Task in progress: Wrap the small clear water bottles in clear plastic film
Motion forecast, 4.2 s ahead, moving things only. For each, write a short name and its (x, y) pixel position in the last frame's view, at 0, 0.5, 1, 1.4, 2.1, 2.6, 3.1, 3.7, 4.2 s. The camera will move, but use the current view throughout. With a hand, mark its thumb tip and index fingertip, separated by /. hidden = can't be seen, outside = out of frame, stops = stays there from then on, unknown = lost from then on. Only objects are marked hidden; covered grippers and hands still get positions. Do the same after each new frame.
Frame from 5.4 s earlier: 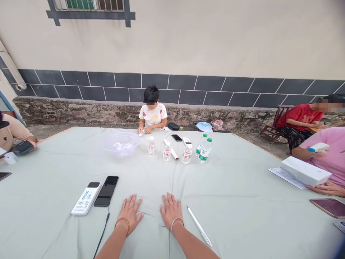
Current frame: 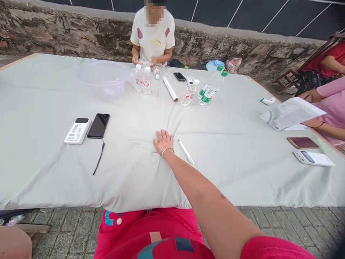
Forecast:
small clear water bottle with red label: (147, 81) (147, 81) (147, 81) (147, 81) (148, 76) (148, 94) (148, 145) (156, 150) (161, 149)
white utility knife: (186, 152) (186, 152) (186, 152) (186, 152) (186, 152) (186, 152) (186, 152) (185, 144) (172, 152)
piece of clear plastic film: hidden hidden hidden hidden (150, 77) (151, 100) (149, 144) (155, 145) (159, 144)

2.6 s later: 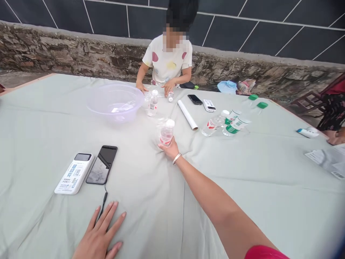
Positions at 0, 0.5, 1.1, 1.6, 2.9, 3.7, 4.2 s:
small clear water bottle with red label: (167, 134) (172, 239) (189, 258) (195, 249) outside outside (170, 252)
white utility knife: (213, 205) (213, 205) (213, 199) (200, 223) (227, 213) stops
piece of clear plastic film: (166, 132) (165, 199) (173, 203) (178, 200) (152, 213) (163, 212) (165, 223)
left hand: (118, 236)/(127, 214) (143, 220)/(146, 207) (178, 214)/(165, 195) (178, 213)/(169, 197) (146, 206)/(142, 195) (160, 215)/(152, 196) (159, 216)/(149, 198)
right hand: (158, 143)/(164, 135) (164, 203)/(170, 189) (215, 206)/(213, 206) (208, 235)/(199, 225) (163, 208)/(165, 215) (173, 238)/(169, 221) (180, 253)/(178, 254)

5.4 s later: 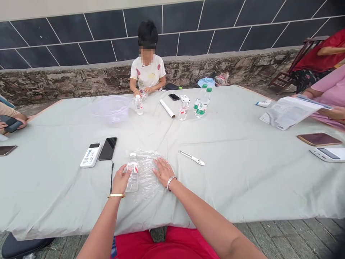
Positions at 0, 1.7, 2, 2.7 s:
small clear water bottle with red label: (133, 173) (155, 164) (159, 160) (164, 150)
piece of clear plastic film: (147, 173) (138, 167) stops
left hand: (129, 169)/(126, 164) (117, 169)/(119, 170) unknown
right hand: (152, 168)/(153, 160) (150, 164)/(150, 155) (156, 165)/(161, 151) (162, 155)/(166, 144)

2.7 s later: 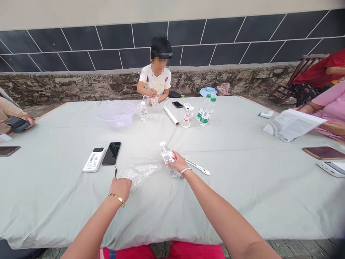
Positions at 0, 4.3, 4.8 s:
small clear water bottle with red label: (169, 158) (168, 111) (168, 111)
piece of clear plastic film: (141, 174) (124, 123) (120, 117)
left hand: (126, 186)/(130, 189) (123, 118)/(124, 121) (135, 140)/(132, 136)
right hand: (167, 163)/(170, 151) (159, 140)/(157, 138) (156, 118)/(164, 115)

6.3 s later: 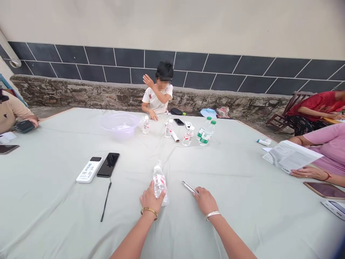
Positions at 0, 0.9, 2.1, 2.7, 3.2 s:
white utility knife: (192, 190) (187, 202) (201, 196) stops
piece of clear plastic film: (160, 183) (162, 186) (161, 187) (170, 207) (160, 190)
left hand: (163, 189)/(153, 182) (160, 187)/(153, 182) (156, 187)/(154, 183) stops
right hand: (195, 190)/(195, 193) (192, 196)/(190, 200) (168, 185)/(168, 194) (184, 202)/(184, 205) (157, 188)/(158, 177)

